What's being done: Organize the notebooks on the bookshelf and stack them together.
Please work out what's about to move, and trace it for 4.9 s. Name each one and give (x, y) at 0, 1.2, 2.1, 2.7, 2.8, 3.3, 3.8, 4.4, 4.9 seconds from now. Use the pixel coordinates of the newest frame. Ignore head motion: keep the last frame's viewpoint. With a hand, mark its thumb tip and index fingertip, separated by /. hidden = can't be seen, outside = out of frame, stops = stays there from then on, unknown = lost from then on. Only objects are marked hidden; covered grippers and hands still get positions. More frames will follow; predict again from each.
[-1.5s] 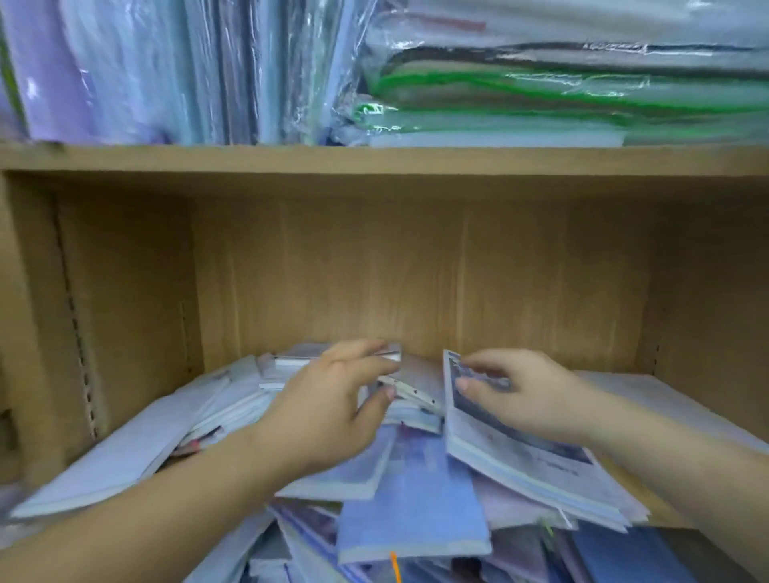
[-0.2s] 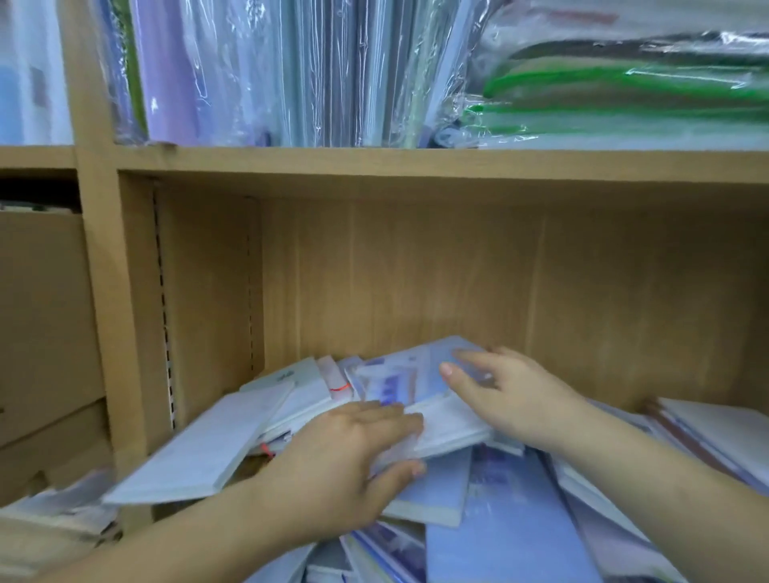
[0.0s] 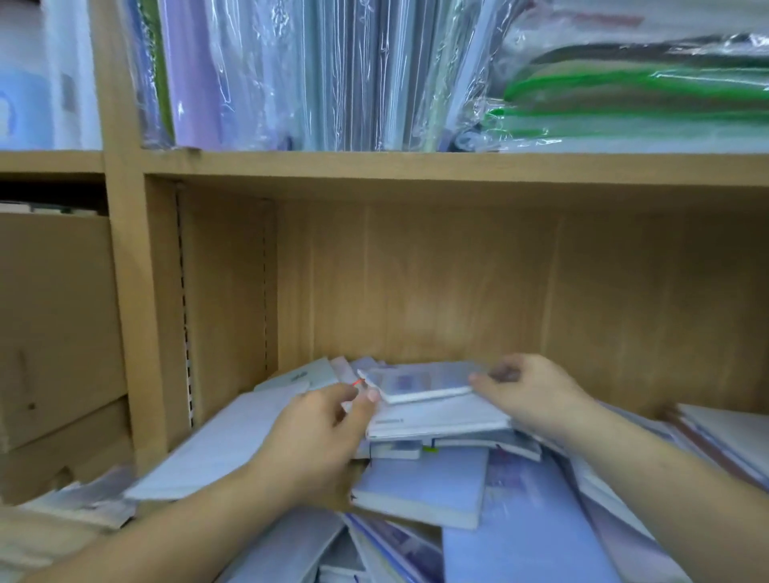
butterfly-cover notebook bunch: (619, 463) (619, 463) (619, 463) (619, 463) (619, 463) (660, 470) (674, 473) (664, 467) (489, 379)
blue house-cover notebook bunch: (427, 391) (368, 430) outside outside outside outside stops
left hand: (380, 386)/(370, 409) (305, 438)/(309, 413) (728, 455)/(752, 466) outside outside (620, 464)/(596, 492) (645, 450)/(647, 448) (658, 496)/(665, 463) (431, 396)/(432, 342)
right hand: (467, 377)/(493, 391) (415, 382)/(443, 348) outside outside outside outside/(700, 514) (741, 550)/(753, 549) outside/(741, 540) (555, 423)/(559, 393)

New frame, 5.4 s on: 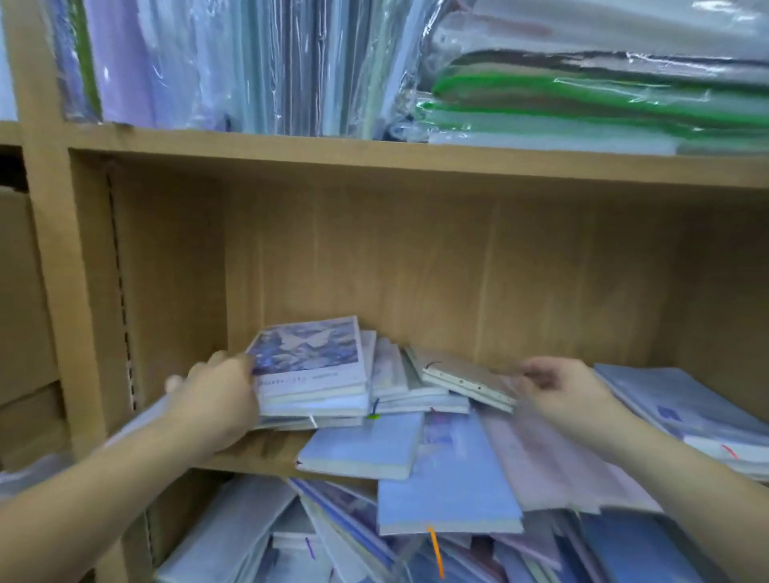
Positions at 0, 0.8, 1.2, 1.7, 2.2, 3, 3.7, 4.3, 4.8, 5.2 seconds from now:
butterfly-cover notebook bunch: (310, 363) (315, 414) stops
white ring-bound notebook: (463, 376) (490, 379) (504, 417) (584, 407) (712, 380) (754, 400) outside stops
pink notebook with green ribbon: (559, 463) (559, 463) (559, 463) (559, 463) (559, 463) (580, 442) (600, 455) (430, 317) (332, 357) (306, 362)
white notebook with purple band: hidden hidden hidden hidden hidden hidden (544, 466) (544, 466) (544, 466) (549, 449)
blue notebook with orange ribbon: (451, 475) (451, 475) (451, 475) (451, 475) (451, 475) (451, 475) (451, 475) (451, 475) (451, 475) (477, 474)
left hand: (249, 384)/(260, 369) (436, 395)/(455, 378) (482, 411)/(459, 410) (527, 403)/(543, 392) (671, 383)/(666, 410) (550, 497)/(545, 492) (584, 517)/(550, 484) (354, 347)/(373, 334) (305, 387)/(303, 385) (526, 552)/(501, 465)
right hand: (514, 384)/(506, 380) (541, 387)/(530, 375) (526, 425)/(556, 446) (615, 411)/(608, 402) outside/(750, 374) (656, 430)/(641, 417) (696, 496)/(671, 454) (500, 362)/(490, 317) (531, 428)/(538, 446) (563, 504)/(543, 456)

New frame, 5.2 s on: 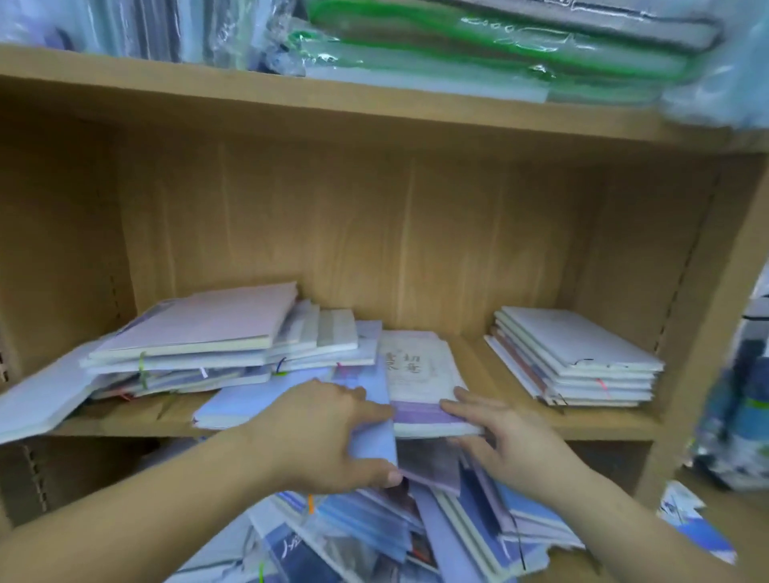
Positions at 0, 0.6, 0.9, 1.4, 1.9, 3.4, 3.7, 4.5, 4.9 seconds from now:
white notebook with purple band: (423, 385) (471, 406) (473, 411) (469, 386) (433, 313) (177, 316) stops
blue notebook with orange ribbon: (367, 415) (358, 400) (358, 404) (354, 420) hidden (342, 390) (329, 376) (486, 373) (435, 383)
left hand: (401, 478)/(395, 407) (383, 435)/(336, 436) (420, 445)/(357, 452) (374, 489)/(375, 412) (431, 442)/(404, 319) (325, 411)/(312, 415) (307, 388)/(287, 401) (446, 426)/(482, 377) (437, 423)/(441, 391)
right hand: (450, 437)/(438, 397) (542, 451)/(524, 420) (531, 432)/(541, 420) (538, 394)/(533, 345) (529, 293)/(517, 255) (425, 436)/(429, 393) (424, 457)/(432, 405) (504, 352)/(472, 380) (468, 395)/(480, 391)

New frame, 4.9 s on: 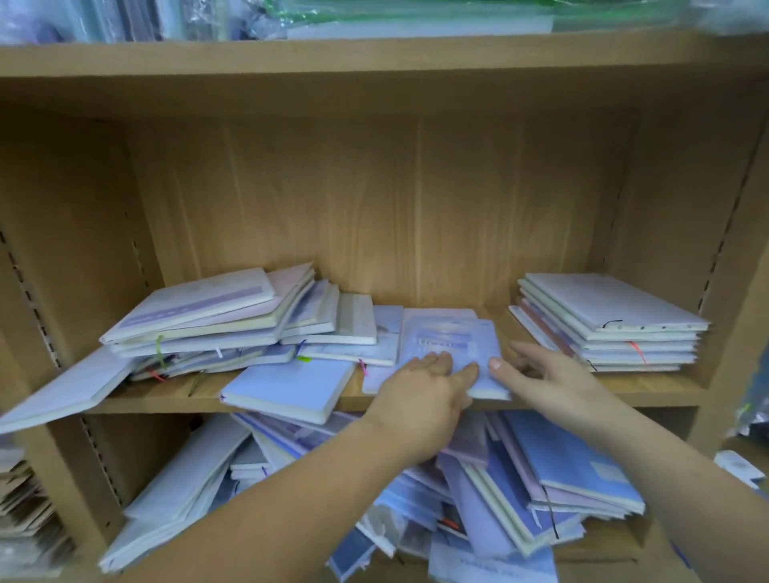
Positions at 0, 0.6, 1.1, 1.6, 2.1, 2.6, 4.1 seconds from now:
blue notebook with orange ribbon: (454, 355) (416, 355) (485, 351) (524, 302) (628, 277) (627, 282) (449, 248)
left hand: (456, 394)/(460, 362) (373, 415)/(386, 393) (450, 353)/(450, 377) (445, 339)/(451, 335) (579, 340)/(600, 344) (406, 375)/(424, 363) (186, 306)/(193, 287)
right hand: (486, 364)/(498, 359) (453, 397)/(476, 355) (525, 370)/(534, 398) (542, 324)/(536, 320) (629, 319)/(625, 303) (533, 324)/(550, 310) (349, 316)/(355, 329)

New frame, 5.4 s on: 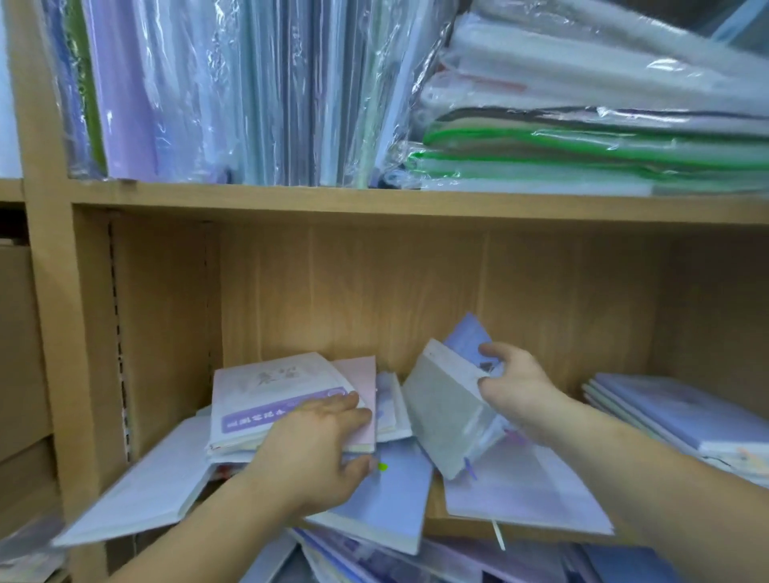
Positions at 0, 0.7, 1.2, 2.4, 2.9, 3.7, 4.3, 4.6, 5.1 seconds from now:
gray and blue notebook bunch: (454, 403) (615, 401) (693, 392) (674, 409) stops
light blue notebook with green sticker: (387, 493) (387, 493) (387, 493) (369, 498) (381, 487) (496, 490) (675, 397) (704, 385) (660, 382)
left hand: (380, 462)/(368, 427) (647, 463)/(608, 416) (709, 420)/(675, 406) (304, 489)/(290, 482) (333, 526)/(345, 501) (442, 555)/(435, 507) (611, 398)/(615, 419) (680, 433)/(685, 432) (410, 517)/(426, 514)
right hand: (481, 384)/(477, 348) (688, 399)/(659, 356) (757, 384)/(762, 402) (408, 504)/(406, 470) (412, 537)/(406, 479) (539, 345)/(552, 397) (685, 439)/(689, 371) (735, 418)/(723, 405) (474, 507)/(479, 464)

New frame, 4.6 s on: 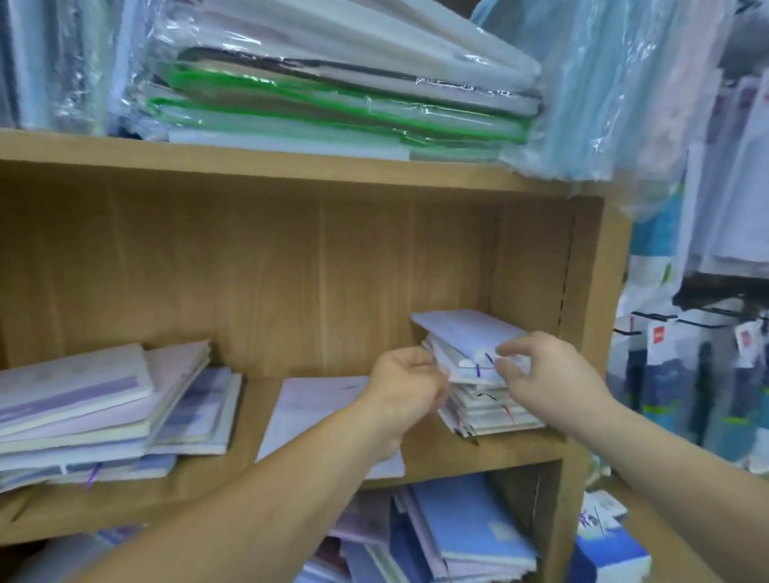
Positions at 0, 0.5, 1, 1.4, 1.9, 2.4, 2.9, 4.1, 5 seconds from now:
white notebook with purple band: (70, 385) (70, 385) (70, 385) (64, 387) (86, 378) (141, 389) (70, 401) (151, 394) (151, 394)
light blue notebook with green sticker: (475, 334) (431, 334) stops
plain pale white notebook: outside outside outside outside outside outside outside (479, 331) (440, 336)
lavender notebook with white ribbon: (318, 418) (318, 418) (318, 418) (318, 418) (318, 418) (318, 418) (318, 418) (312, 441) (307, 454)
left hand: (450, 378)/(451, 376) (173, 498)/(188, 492) outside/(12, 494) outside outside outside outside (296, 565)/(317, 476) (259, 467)/(265, 448)
right hand: (496, 360)/(495, 350) (254, 475)/(290, 432) (226, 514)/(230, 476) (164, 416)/(176, 418) outside/(42, 378) outside/(45, 404) outside/(13, 389) (423, 350)/(432, 340) (343, 463)/(358, 456)

